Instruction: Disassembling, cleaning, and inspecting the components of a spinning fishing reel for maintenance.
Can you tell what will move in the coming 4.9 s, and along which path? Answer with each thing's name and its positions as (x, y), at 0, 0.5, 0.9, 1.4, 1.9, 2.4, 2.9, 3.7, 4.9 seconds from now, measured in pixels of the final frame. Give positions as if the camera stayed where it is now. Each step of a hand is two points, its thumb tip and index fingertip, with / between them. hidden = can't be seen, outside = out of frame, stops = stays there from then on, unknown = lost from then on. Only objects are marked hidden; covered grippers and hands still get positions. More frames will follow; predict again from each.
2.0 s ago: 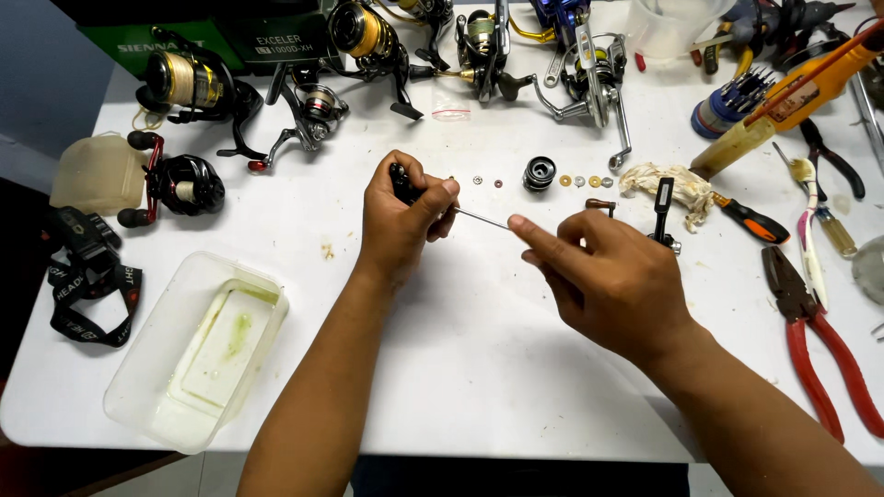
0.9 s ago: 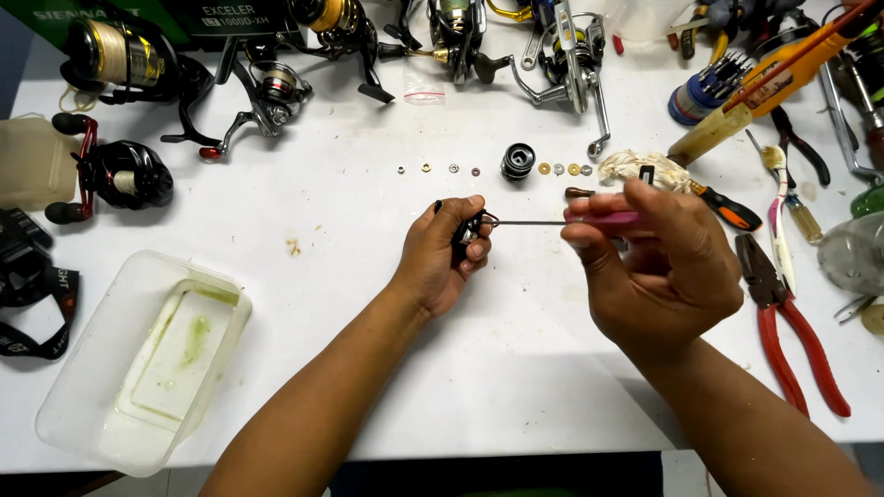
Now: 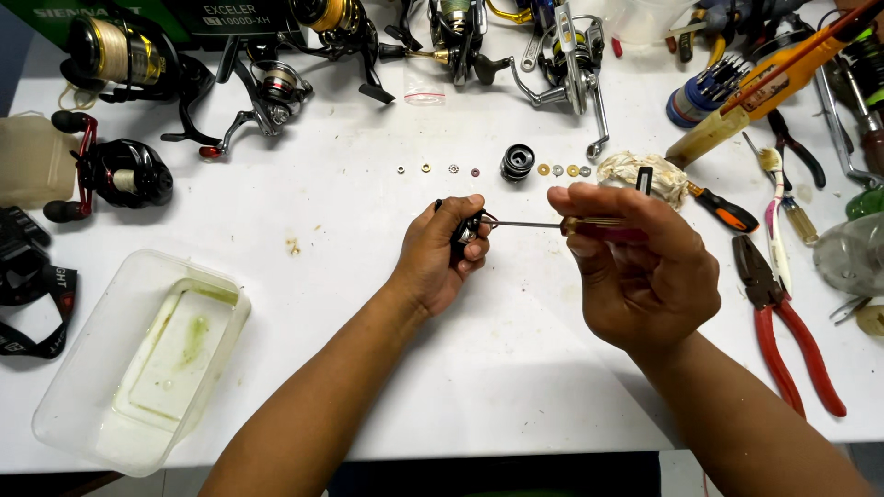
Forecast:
pink-handled screwdriver: (572, 226) (568, 232) (571, 232) (570, 234) (576, 235) (573, 243) (572, 239) (562, 248) (570, 257)
right hand: (582, 232)/(639, 191) (564, 238)/(618, 216) (580, 229)/(631, 191) (574, 234)/(628, 215) (563, 247)/(615, 233) (565, 286)/(598, 244) (574, 246)/(612, 232) (571, 264)/(609, 261) (562, 288)/(617, 259)

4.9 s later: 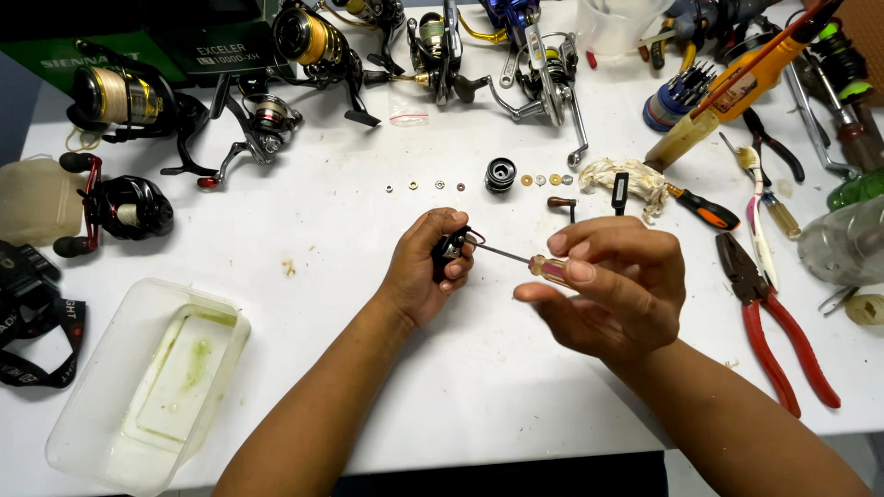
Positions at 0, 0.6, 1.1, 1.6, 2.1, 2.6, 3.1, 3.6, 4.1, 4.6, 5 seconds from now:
pink-handled screwdriver: (539, 265) (542, 263) (539, 265) (545, 249) (581, 215) (568, 205) (559, 237) (619, 278) (490, 206) (464, 192) (446, 184)
black reel rotor: (447, 250) (448, 249) (448, 249) (447, 246) (446, 243) (439, 231) (431, 225) (305, 189) (360, 211) (352, 215) (337, 209)
red bail wire: (478, 236) (479, 235) (479, 236) (476, 230) (475, 229) (469, 223) (461, 214) (337, 159) (380, 182) (372, 180) (354, 166)
left hand: (462, 218)/(455, 224) (463, 217)/(455, 224) (463, 216)/(452, 223) (458, 212)/(450, 219) (457, 215)/(449, 219) (454, 205)/(440, 211) (449, 200)/(436, 198) (318, 162)/(299, 156) (401, 200)/(367, 182) (398, 209)/(348, 170) (378, 196)/(328, 158)
right hand: (535, 295)/(580, 265) (530, 279)/(574, 272) (526, 275)/(569, 279) (550, 262)/(598, 248) (615, 222)/(691, 180) (592, 202)/(650, 149) (522, 222)/(514, 202) (500, 250)/(495, 240) (462, 198)/(460, 192) (392, 170)/(379, 161) (346, 171)/(348, 170)

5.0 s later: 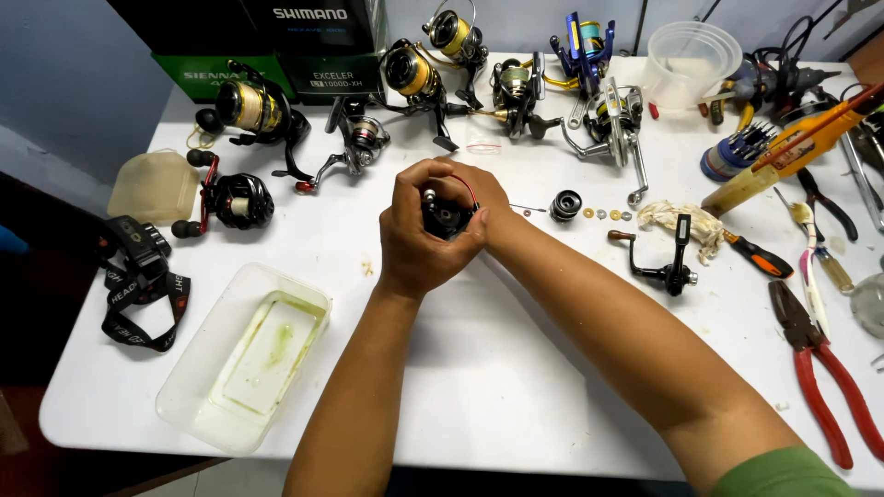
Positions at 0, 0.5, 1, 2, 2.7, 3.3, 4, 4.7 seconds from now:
pink-handled screwdriver: (515, 207) (607, 146) hidden hidden hidden (604, 277) (589, 275) (600, 278)
black reel rotor: (445, 217) (434, 216) (433, 211) (447, 226) (526, 255) (522, 237) (539, 265) (539, 261)
red bail wire: (464, 182) (450, 178) (450, 178) (462, 189) (537, 218) (516, 183) (546, 222) (532, 218)
black reel body with crank handle: (674, 272) (674, 272) (674, 272) (690, 248) (675, 253) (675, 242) stops
left hand: (480, 209)/(445, 173) (473, 207)/(439, 171) (465, 201)/(432, 169) (480, 216)/(444, 179) (563, 256)/(529, 235) (516, 242)/(528, 243) (536, 268)/(550, 261) (524, 262)/(540, 251)
right hand: (429, 187)/(428, 187) (570, 145)/(559, 139) (709, 208)/(706, 200) (698, 229)/(670, 198) (688, 275)/(673, 201) (544, 264)/(545, 249) (546, 277)/(550, 263) (557, 273)/(555, 263)

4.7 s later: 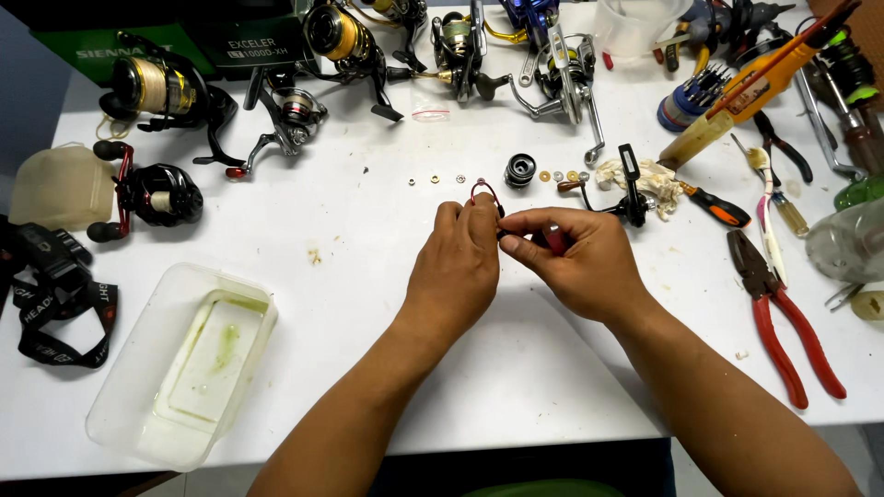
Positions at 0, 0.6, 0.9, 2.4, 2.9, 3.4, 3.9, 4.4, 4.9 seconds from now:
pink-handled screwdriver: (557, 242) (561, 243) (566, 255) (585, 237) (581, 229) (449, 152) (421, 147) (416, 152) (417, 154)
black reel rotor: (493, 229) (496, 231) (498, 229) (488, 224) (480, 213) (338, 164) stops
red bail wire: (482, 184) (486, 182) (493, 172) (542, 190) stops
left hand: (477, 231)/(494, 219) (478, 232)/(495, 225) (492, 226)/(501, 224) (508, 219)/(512, 212) (498, 203)/(490, 194) (349, 145)/(338, 140) (358, 150)/(344, 145) stops
right hand: (512, 241)/(510, 230) (517, 248)/(512, 234) (517, 250)/(514, 235) (519, 225)/(527, 217) (517, 212)/(524, 208) (423, 184)/(436, 184) (405, 185)/(423, 183) (413, 186)/(417, 193) (407, 180)/(415, 189)

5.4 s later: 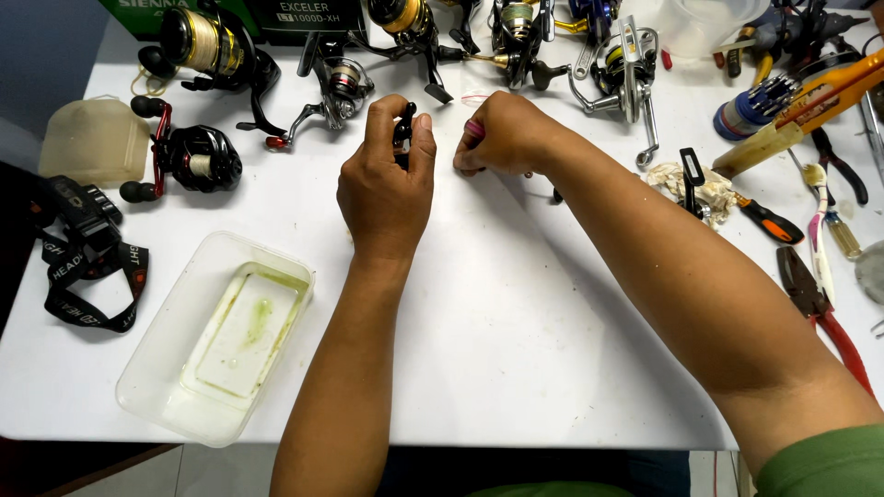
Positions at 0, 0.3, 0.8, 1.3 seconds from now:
pink-handled screwdriver: (475, 130) (467, 119) (502, 132) (505, 106)
black reel rotor: (402, 134) (382, 129) (375, 126) (392, 132)
left hand: (422, 120)/(407, 114) (405, 112)/(389, 104) (392, 108)/(375, 101) (405, 111)/(394, 110)
right hand: (459, 168)/(461, 170) (458, 144)/(453, 154) (418, 146)/(430, 150) (483, 119)/(500, 119)

